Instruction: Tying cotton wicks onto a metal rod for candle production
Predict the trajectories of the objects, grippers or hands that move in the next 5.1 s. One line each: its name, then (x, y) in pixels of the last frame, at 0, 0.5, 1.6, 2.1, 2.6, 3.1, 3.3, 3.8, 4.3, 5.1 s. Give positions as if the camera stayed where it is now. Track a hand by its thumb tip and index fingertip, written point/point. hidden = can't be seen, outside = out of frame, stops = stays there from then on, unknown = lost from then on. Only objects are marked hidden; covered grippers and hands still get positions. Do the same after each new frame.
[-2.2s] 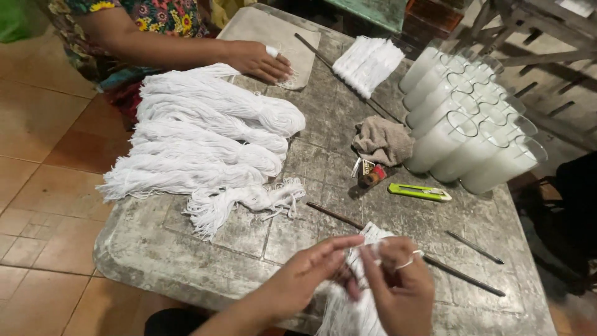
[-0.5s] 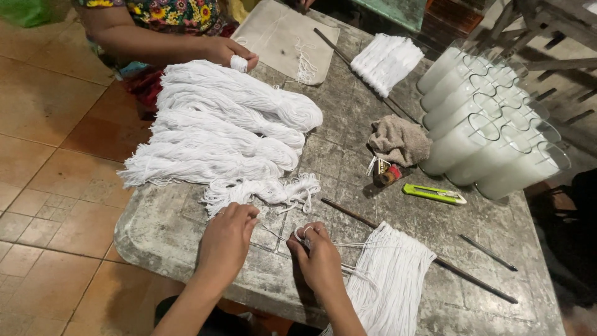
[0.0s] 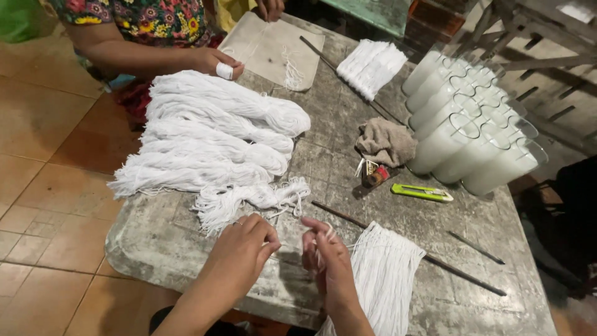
white cotton wick strands: (322, 237) (314, 255) (301, 252) (310, 265) (322, 252) (319, 251) (323, 245) (314, 252) (316, 256) (315, 259)
left hand: (276, 247)/(272, 247) (299, 251)/(301, 230) (286, 266)/(291, 270) (307, 260)/(312, 254) unknown
right hand: (315, 236)/(307, 227) (295, 261)/(293, 261) (297, 251)/(295, 244) (317, 264)/(317, 258) (325, 246)/(326, 245) (318, 253)/(320, 253) (321, 249)/(320, 253) (322, 249)/(318, 256) (318, 255)/(314, 257) (312, 250)/(315, 255)

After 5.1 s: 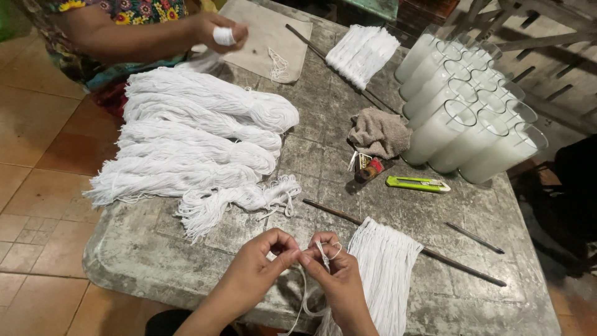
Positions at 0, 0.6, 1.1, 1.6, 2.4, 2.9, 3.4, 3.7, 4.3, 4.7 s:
white cotton wick strands: (304, 268) (303, 255) (316, 260) (323, 259) (319, 199) (300, 190) (318, 214) (331, 309) (329, 243) (282, 259)
left hand: (299, 253)/(297, 256) (296, 248)/(295, 253) (314, 265)/(316, 259) (323, 280)/(310, 287) (264, 211)/(267, 202) (264, 214)/(269, 206) (268, 217)/(271, 209) (268, 206)/(268, 203) (253, 257)/(266, 242) (241, 266)/(242, 265)
right hand: (301, 257)/(304, 262) (309, 252)/(299, 246) (332, 240)/(302, 227) (348, 232)/(323, 217) (304, 200)/(302, 200) (278, 194)/(283, 194) (303, 201)/(301, 207) (395, 326)/outside (404, 232)/(405, 236) (300, 257)/(306, 249)

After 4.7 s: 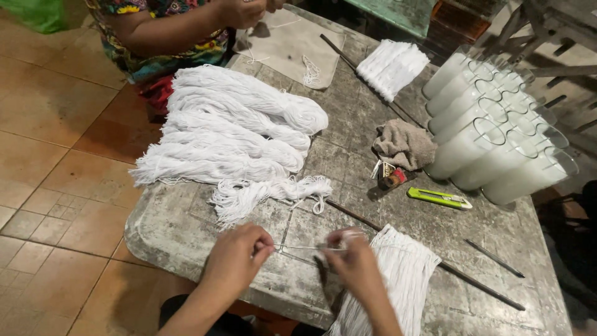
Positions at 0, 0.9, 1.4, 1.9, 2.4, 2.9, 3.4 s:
white cotton wick strands: (308, 248) (324, 257) (326, 259) (324, 261) (322, 262) (319, 263) (329, 247)
left hand: (270, 250)/(271, 249) (301, 248)/(301, 249) (303, 251)/(304, 251) (302, 252)/(301, 256) (301, 253)/(300, 256) (294, 239)/(294, 243) (310, 263)/(321, 268)
right hand: (325, 249)/(330, 243) (303, 256)/(301, 253) (305, 259)/(303, 259) (304, 261)/(302, 262) (303, 261)/(301, 264) (300, 265)/(298, 268) (343, 236)/(355, 229)

